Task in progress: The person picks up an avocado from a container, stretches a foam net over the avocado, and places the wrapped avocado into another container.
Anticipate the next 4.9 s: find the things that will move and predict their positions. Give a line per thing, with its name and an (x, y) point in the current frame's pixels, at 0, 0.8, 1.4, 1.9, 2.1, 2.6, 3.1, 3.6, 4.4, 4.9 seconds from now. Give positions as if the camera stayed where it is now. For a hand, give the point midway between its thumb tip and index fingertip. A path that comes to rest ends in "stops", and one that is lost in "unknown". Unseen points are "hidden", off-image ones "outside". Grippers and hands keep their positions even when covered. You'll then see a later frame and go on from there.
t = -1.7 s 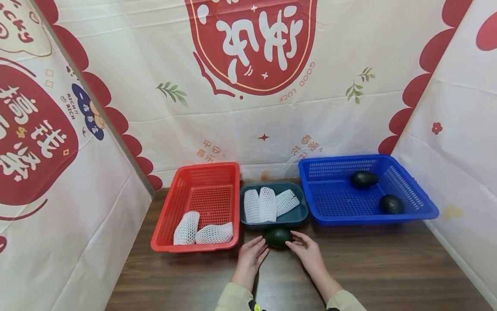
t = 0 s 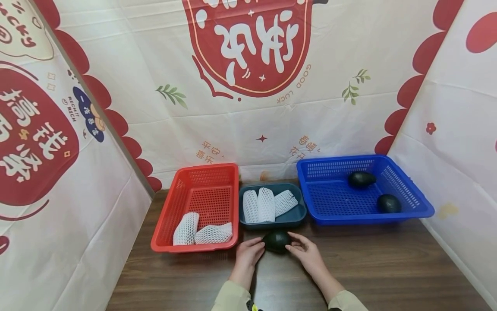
left hand: (271, 240) (271, 239) (274, 236) (272, 235) (274, 233) (276, 226) (271, 223) (269, 223) (269, 220) (268, 214)
right hand: (295, 239) (296, 238) (294, 235) (295, 234) (292, 234) (283, 217) (279, 209) (277, 211) (286, 200) (286, 200)

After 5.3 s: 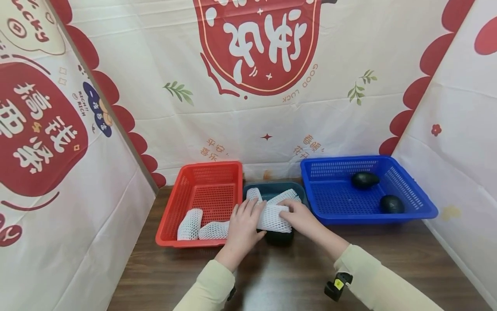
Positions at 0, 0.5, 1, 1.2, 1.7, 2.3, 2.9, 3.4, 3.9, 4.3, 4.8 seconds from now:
dark green avocado: (280, 237) (280, 237) (280, 237) (280, 237) (280, 235) (282, 236) (287, 226) (293, 214) (285, 218) (280, 220) (278, 222)
white foam net: (274, 218) (273, 222) (270, 224) (264, 222) (261, 223) (259, 224) (257, 222) (255, 221) (260, 222) (263, 223) (264, 224)
left hand: (274, 216) (273, 219) (269, 221) (262, 221) (259, 222) (258, 221) (256, 220) (254, 223) (259, 225) (262, 225) (265, 224)
right hand: (287, 209) (284, 213) (291, 210) (296, 216) (293, 228) (290, 231) (298, 221) (308, 209) (297, 213) (290, 216) (287, 218)

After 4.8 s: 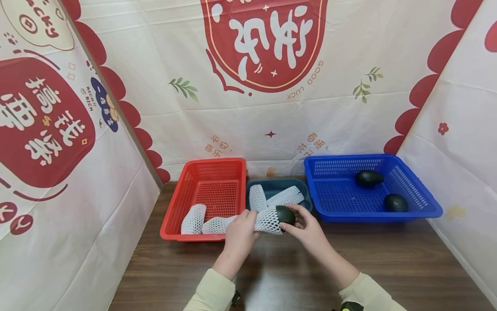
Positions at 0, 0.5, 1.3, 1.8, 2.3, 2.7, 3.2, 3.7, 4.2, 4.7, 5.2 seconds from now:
dark green avocado: (281, 219) (276, 218) (272, 220) (271, 220) (270, 220) (271, 221) (275, 222) (275, 216) (275, 208) (265, 212) (265, 213)
white foam net: (267, 220) (265, 218) (267, 220) (269, 219) (270, 220) (272, 221) (277, 222) (275, 216) (274, 207) (264, 208) (265, 210)
left hand: (268, 221) (273, 215) (274, 213) (276, 212) (279, 214) (281, 216) (286, 219) (283, 220) (273, 211) stops
right hand: (290, 215) (292, 216) (286, 220) (284, 219) (285, 221) (287, 222) (284, 220) (290, 217) (292, 218) (283, 229) (284, 227)

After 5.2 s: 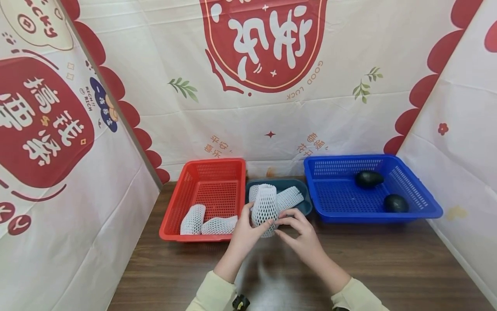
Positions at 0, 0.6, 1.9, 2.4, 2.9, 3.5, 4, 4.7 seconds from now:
dark green avocado: (265, 213) (256, 208) (229, 198) (218, 203) (226, 204) (226, 209) stops
white foam net: (265, 211) (257, 207) (236, 196) (223, 203) (230, 203) (230, 208) stops
left hand: (271, 210) (263, 210) (238, 199) (226, 203) (231, 204) (229, 208) stops
right hand: (283, 228) (275, 228) (250, 224) (243, 241) stops

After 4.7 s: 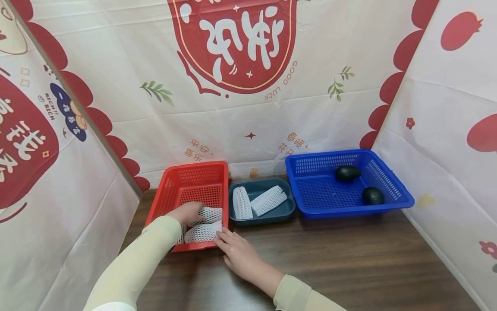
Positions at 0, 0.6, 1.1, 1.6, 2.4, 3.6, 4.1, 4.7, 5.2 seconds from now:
dark green avocado: (373, 196) (373, 196) (373, 196) (373, 196) (373, 196) hidden hidden (356, 192) (346, 181)
left hand: (214, 214) (212, 201) (215, 188) (233, 191) (287, 200) (315, 211) stops
right hand: (226, 248) (226, 248) (244, 226) (277, 201) (345, 188) unknown

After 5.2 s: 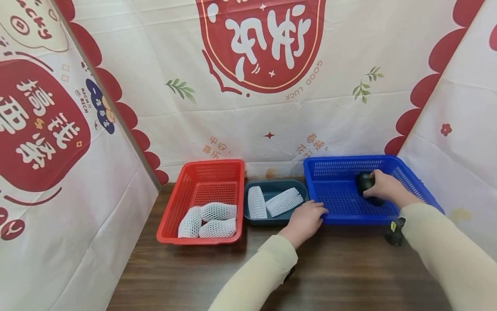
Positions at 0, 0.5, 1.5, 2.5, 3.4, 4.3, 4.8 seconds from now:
dark green avocado: (369, 187) (348, 191) (298, 222) (282, 237) stops
left hand: (333, 215) (320, 211) (290, 222) (279, 235) (275, 232) (281, 229) (281, 226)
right hand: (374, 186) (352, 189) (311, 222) (299, 234) (296, 232) (289, 222) (272, 218)

